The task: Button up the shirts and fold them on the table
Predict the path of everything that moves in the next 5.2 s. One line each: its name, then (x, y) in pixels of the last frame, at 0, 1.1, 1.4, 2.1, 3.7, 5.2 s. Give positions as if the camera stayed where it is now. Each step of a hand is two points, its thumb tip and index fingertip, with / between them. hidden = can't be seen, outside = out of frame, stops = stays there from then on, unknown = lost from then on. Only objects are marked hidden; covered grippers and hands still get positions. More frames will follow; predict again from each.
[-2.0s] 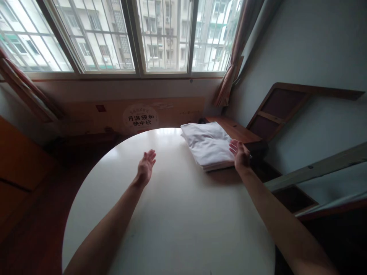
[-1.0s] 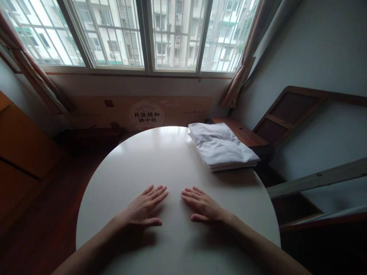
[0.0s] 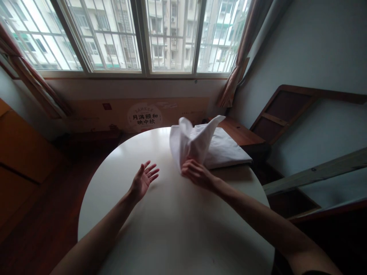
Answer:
white button-up shirt: (192, 145) (162, 178) (176, 184) (171, 187) (182, 198) (178, 195)
right hand: (188, 171)/(183, 174) (186, 146)/(185, 145) (198, 146)/(200, 140) (181, 172)/(184, 175) (210, 145)/(210, 140) (179, 150)/(176, 151)

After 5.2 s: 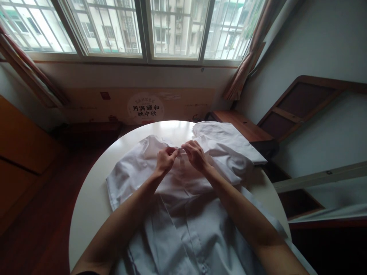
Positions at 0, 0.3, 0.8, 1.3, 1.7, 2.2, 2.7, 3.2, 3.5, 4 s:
left hand: (178, 151)/(179, 153) (177, 155)/(177, 156) (178, 154)/(178, 155) (179, 155)/(180, 155) (178, 154)/(178, 153) (180, 157)/(182, 154) (179, 163)/(178, 155) (180, 159)/(180, 160) stops
right hand: (184, 149)/(181, 150) (188, 155)/(186, 154) (181, 154)/(179, 154) (177, 155)/(176, 155) (179, 155)/(176, 156) (181, 155)/(179, 155) (191, 143)/(192, 140) (182, 161)/(182, 161) stops

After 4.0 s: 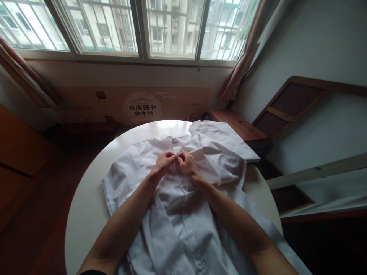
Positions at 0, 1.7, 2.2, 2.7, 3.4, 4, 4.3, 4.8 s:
left hand: (178, 156)/(177, 158) (180, 157)/(178, 156) (180, 158)/(179, 156) (177, 157)/(177, 155) (176, 157)/(177, 156) (177, 156)/(177, 155) (177, 157)/(176, 155) (169, 148)/(169, 148)
right hand: (179, 158)/(177, 158) (178, 156)/(177, 158) (178, 155)/(178, 157) (177, 157)/(178, 158) (179, 155)/(178, 156) (177, 157)/(177, 159) (179, 154)/(179, 158) (178, 172)/(179, 168)

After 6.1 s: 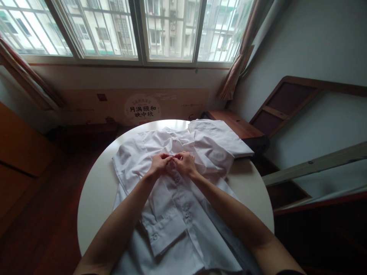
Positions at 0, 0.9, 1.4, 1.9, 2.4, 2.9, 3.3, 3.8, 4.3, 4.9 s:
left hand: (174, 157)/(172, 158) (173, 159)/(170, 162) (172, 158)/(172, 159) (172, 160)/(171, 157) (173, 161)/(171, 161) (173, 162)/(173, 160) (167, 154)/(165, 153) (173, 174)/(171, 173) (173, 168)/(169, 171) (173, 167)/(170, 170)
right hand: (174, 158)/(174, 159) (172, 160)/(173, 162) (174, 159)/(173, 160) (173, 159)/(171, 160) (173, 158)/(172, 162) (174, 160)/(173, 161) (179, 152)/(179, 152) (179, 180)/(179, 176) (175, 169)/(175, 168) (171, 167)/(172, 167)

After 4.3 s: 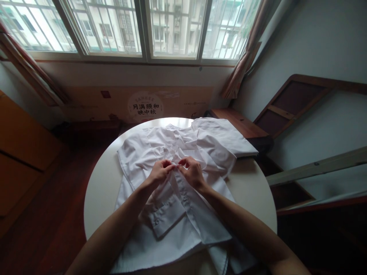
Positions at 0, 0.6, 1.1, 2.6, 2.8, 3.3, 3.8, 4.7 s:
white button-up shirt: (177, 189) (177, 188) (173, 177) (171, 176) stops
left hand: (177, 165)/(173, 168) (177, 164)/(173, 166) (172, 154)/(170, 155) (158, 152)/(157, 151) (155, 151)/(154, 149) (170, 178)/(170, 179) (169, 173)/(170, 173) (170, 171)/(170, 172)
right hand: (178, 165)/(178, 165) (175, 164)/(175, 164) (173, 154)/(171, 154) (181, 148)/(181, 149) (181, 151)/(182, 149) (174, 179)/(171, 177) (170, 172)/(170, 171) (170, 170)/(171, 172)

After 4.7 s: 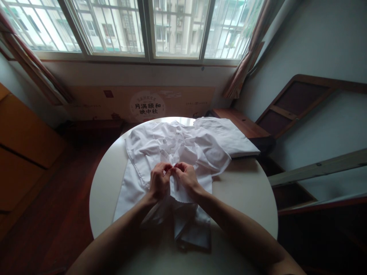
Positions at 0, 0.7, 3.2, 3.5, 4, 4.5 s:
white button-up shirt: (172, 173) (172, 173) (143, 130) stops
white button-up shirt: (226, 135) (226, 135) (226, 135) (226, 136) (210, 146) (200, 161)
left hand: (173, 168)/(173, 169) (171, 168)/(170, 166) (151, 137)/(147, 132) (162, 141)/(162, 136) (190, 147)/(192, 150) (178, 177)/(173, 176)
right hand: (172, 168)/(173, 170) (177, 164)/(178, 167) (212, 153)/(218, 145) (221, 149)/(220, 149) (194, 178)/(192, 182) (213, 165)/(206, 157)

